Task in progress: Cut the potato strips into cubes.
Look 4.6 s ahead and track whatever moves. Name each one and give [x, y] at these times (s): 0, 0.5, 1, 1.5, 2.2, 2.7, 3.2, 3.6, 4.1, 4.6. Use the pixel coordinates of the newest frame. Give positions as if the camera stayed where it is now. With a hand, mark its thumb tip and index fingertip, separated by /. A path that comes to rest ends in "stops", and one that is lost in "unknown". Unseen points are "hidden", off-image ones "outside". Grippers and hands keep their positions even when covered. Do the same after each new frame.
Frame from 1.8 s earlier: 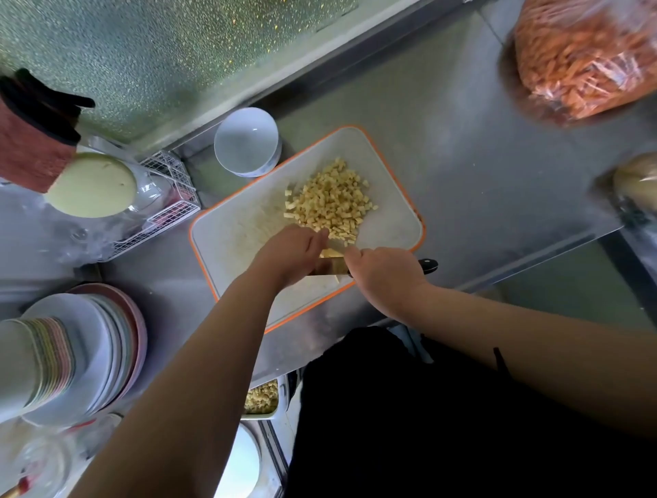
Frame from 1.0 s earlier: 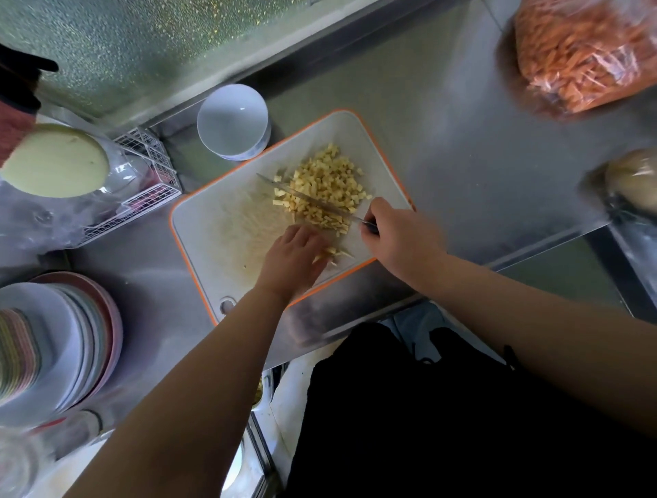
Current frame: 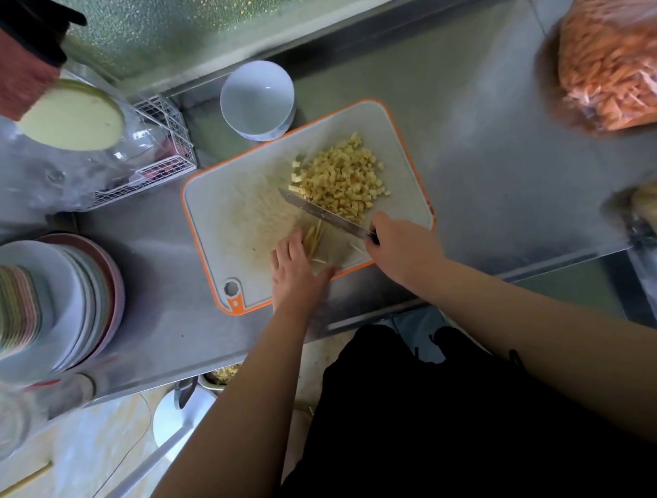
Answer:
steel cleaver with black handle: [331, 217] [312, 223] [300, 208] [312, 225] [309, 231] [307, 218] [309, 213] [300, 236] [306, 223] [295, 238]
bunch of potato strips: [311, 239] [310, 239] [298, 245] [311, 236] [308, 239] [308, 238] [307, 240] [304, 245] [300, 251] hidden
left hand: [334, 264]/[297, 232] [318, 244]/[299, 236] [303, 234]/[299, 227] [314, 248]/[306, 244] [312, 242]/[311, 243] [313, 250]/[308, 249] [312, 250]/[310, 252] [308, 253]/[306, 253] [302, 255]/[298, 251] [300, 256]/[302, 255]
right hand: [366, 233]/[376, 230] [349, 231]/[357, 232] [334, 236]/[347, 239] [353, 234]/[355, 229] [353, 241]/[353, 236] [344, 234]/[354, 234] [337, 240]/[348, 242] [343, 248]/[348, 246] [339, 243]/[352, 247] [332, 253]/[339, 254]

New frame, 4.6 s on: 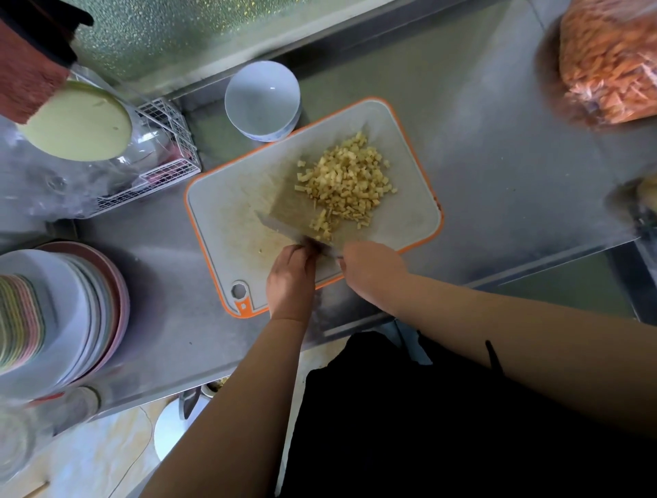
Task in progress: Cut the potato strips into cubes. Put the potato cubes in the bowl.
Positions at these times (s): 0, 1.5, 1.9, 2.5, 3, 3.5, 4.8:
steel cleaver with black handle: [305, 238] [349, 180] [373, 177] [331, 237] [318, 247] [310, 244] [344, 172]
left hand: [310, 256]/[312, 256] [319, 256]/[319, 236] [350, 259]/[351, 250] [294, 257]/[293, 254] [296, 257]/[291, 257] [281, 287]/[273, 269] [251, 146]/[264, 158]
right hand: [344, 252]/[350, 253] [372, 215]/[395, 228] [398, 213]/[414, 220] [371, 238]/[378, 237] [362, 249]/[361, 248] [349, 246]/[358, 251] [363, 208]/[380, 219]

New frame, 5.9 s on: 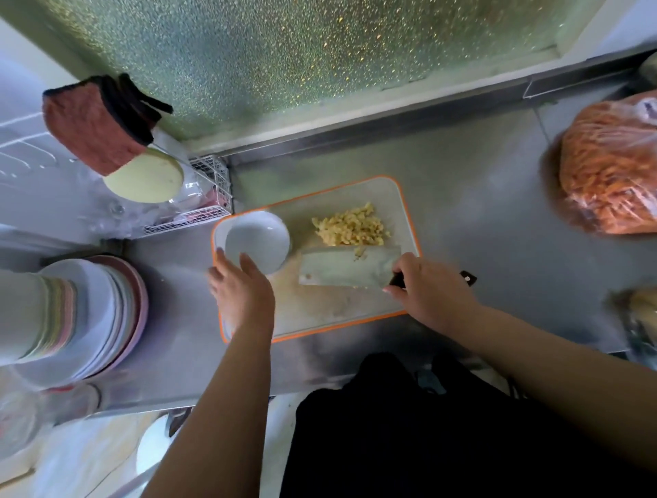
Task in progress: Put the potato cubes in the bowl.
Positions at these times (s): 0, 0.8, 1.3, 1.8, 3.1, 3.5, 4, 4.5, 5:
steel cleaver with black handle: [354, 267] [418, 250] [410, 200] [378, 227] [306, 244] [305, 235] [298, 218] [365, 191] [369, 204]
heap of potato cubes: [351, 229] [351, 229] [351, 229] [360, 241] [348, 255] stops
left hand: [255, 256]/[235, 249] [349, 242]/[337, 224] [320, 219]/[304, 212] [334, 214]/[327, 206] [284, 233]/[278, 232] [250, 242]/[250, 240] [281, 281]/[277, 243] [318, 281]/[302, 262] [325, 268]/[310, 252]
right hand: [388, 293]/[406, 272] [456, 264]/[462, 254] [431, 211]/[436, 227] [391, 234]/[397, 249] [308, 228]/[323, 236] [332, 228]/[347, 240] [329, 213]/[342, 230] [400, 209]/[395, 201] [403, 213]/[406, 218]

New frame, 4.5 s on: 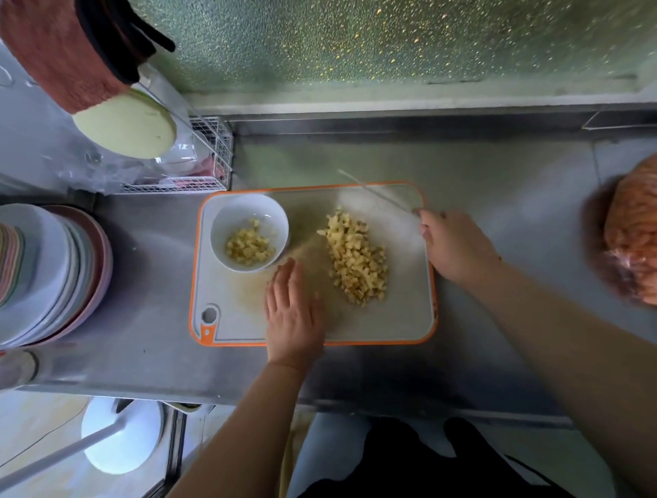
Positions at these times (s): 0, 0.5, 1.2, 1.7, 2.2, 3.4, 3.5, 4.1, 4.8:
steel cleaver with black handle: [385, 197] [387, 213] [376, 242] [358, 220] [285, 236] [269, 205] [273, 204] [361, 231] [417, 264]
heap of potato cubes: [354, 258] [354, 258] [360, 263] [349, 249] [304, 254] [346, 276] stops
left hand: [311, 290]/[297, 263] [322, 276]/[307, 253] [325, 240]/[322, 223] [368, 267]/[354, 233] [306, 247]/[302, 236] [266, 281]/[273, 228] [255, 274]/[257, 223] [277, 293]/[271, 277] [324, 279]/[301, 255]
right hand: [421, 226]/[417, 215] [425, 233]/[426, 238] [397, 256]/[400, 274] [380, 240]/[380, 259] [321, 244]/[318, 258] [300, 200]/[312, 230] [307, 202]/[320, 230] [404, 259]/[392, 239] [442, 295]/[441, 317]

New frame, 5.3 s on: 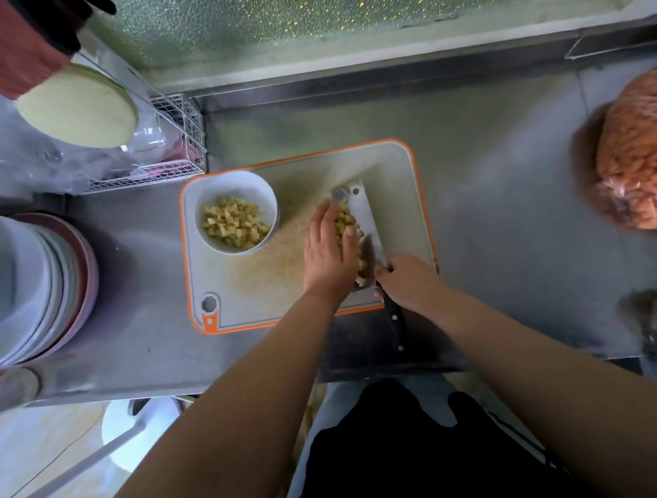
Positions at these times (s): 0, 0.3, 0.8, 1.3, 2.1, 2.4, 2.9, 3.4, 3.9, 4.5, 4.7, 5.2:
steel cleaver with black handle: [365, 238] [364, 230] [305, 195] [285, 221] [313, 204] [350, 187] [340, 245] [388, 208] [360, 252] [323, 231] [283, 197] [272, 213]
heap of potato cubes: [349, 236] [344, 233] [282, 206] [322, 260] [322, 260] [322, 260] [322, 260] [322, 260] [332, 259] [324, 237] [280, 207] [255, 214]
left hand: [348, 227]/[335, 207] [331, 228]/[328, 205] [327, 228]/[314, 214] [245, 196]/[244, 201] [238, 214]/[229, 196] [246, 219]/[243, 177] [289, 256]/[294, 239] [294, 253]/[289, 240] [326, 240]/[313, 225] [340, 225]/[322, 205] [295, 195]/[283, 182] [230, 188]/[229, 189]
right hand: [375, 264]/[378, 287] [383, 244]/[390, 263] [330, 209]/[338, 228] [311, 209]/[323, 226] [356, 198]/[372, 220] [393, 210]/[382, 198] [391, 242]/[372, 227] [423, 223]/[425, 240] [382, 272]/[388, 295] [351, 271]/[348, 287] [318, 243]/[316, 261] [305, 226]/[311, 249]

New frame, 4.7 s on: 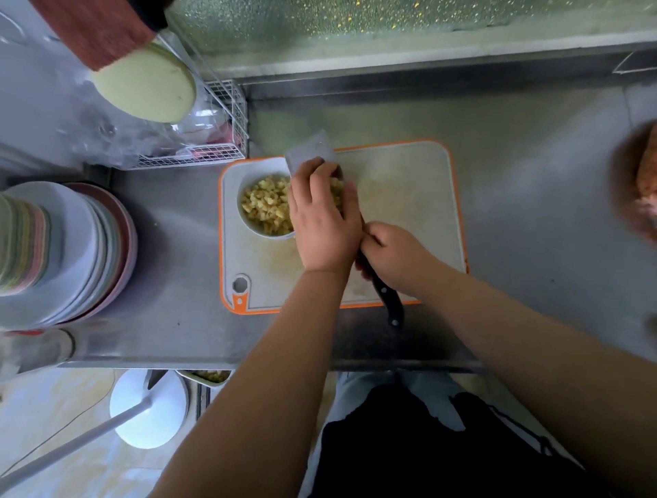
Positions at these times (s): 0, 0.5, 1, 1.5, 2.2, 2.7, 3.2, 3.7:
steel cleaver with black handle: [328, 185] [317, 200] [365, 192] [379, 206] [381, 231] [381, 254] [375, 226] [401, 197]
heap of potato cubes: [335, 192] [311, 196] [287, 200] stops
left hand: [340, 184]/[329, 171] [276, 173]/[273, 174] [283, 191]/[291, 149] [304, 257]/[279, 241] [353, 252]/[343, 233] [339, 245]/[332, 244] [323, 215]/[319, 210] [284, 202]/[272, 187]
right hand: [357, 233]/[354, 250] [347, 215]/[351, 238] [401, 212]/[404, 234] [413, 232]/[422, 248] [423, 238]/[432, 254] [419, 263]/[424, 283] [415, 238]/[422, 260] [459, 238]/[441, 212]

